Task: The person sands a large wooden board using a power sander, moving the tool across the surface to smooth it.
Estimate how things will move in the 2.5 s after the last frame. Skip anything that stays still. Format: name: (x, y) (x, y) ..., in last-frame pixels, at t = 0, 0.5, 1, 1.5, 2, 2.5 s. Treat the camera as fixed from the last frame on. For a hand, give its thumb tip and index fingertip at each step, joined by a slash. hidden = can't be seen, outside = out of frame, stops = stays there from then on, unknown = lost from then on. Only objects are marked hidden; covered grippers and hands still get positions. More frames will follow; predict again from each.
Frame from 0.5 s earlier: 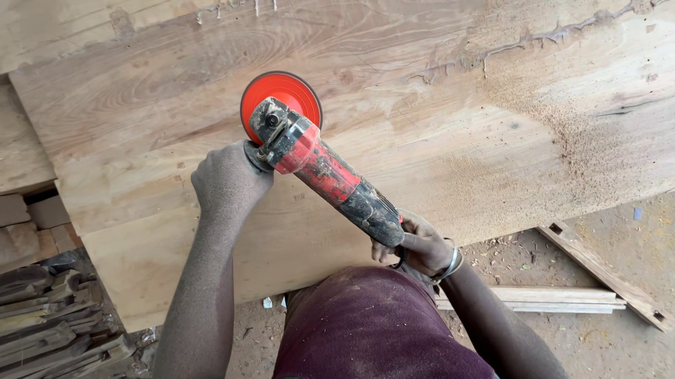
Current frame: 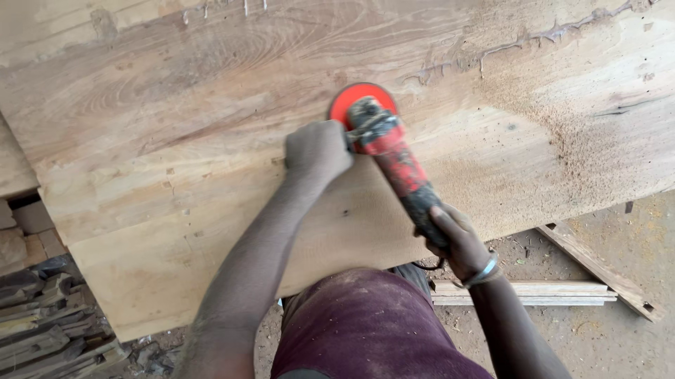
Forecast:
red and black power sander: (390, 156) (427, 152) (355, 194) (307, 221) (299, 237) (308, 238)
left hand: (340, 147)/(337, 144) (375, 138)/(373, 136) (316, 185)/(309, 181) (231, 203)/(251, 196) (239, 229)/(232, 204) (273, 214)/(271, 203)
right hand: (435, 210)/(420, 212) (467, 209)/(450, 210) (386, 254)/(360, 235) (344, 266)/(354, 226) (348, 259)/(354, 228) (355, 259)/(358, 230)

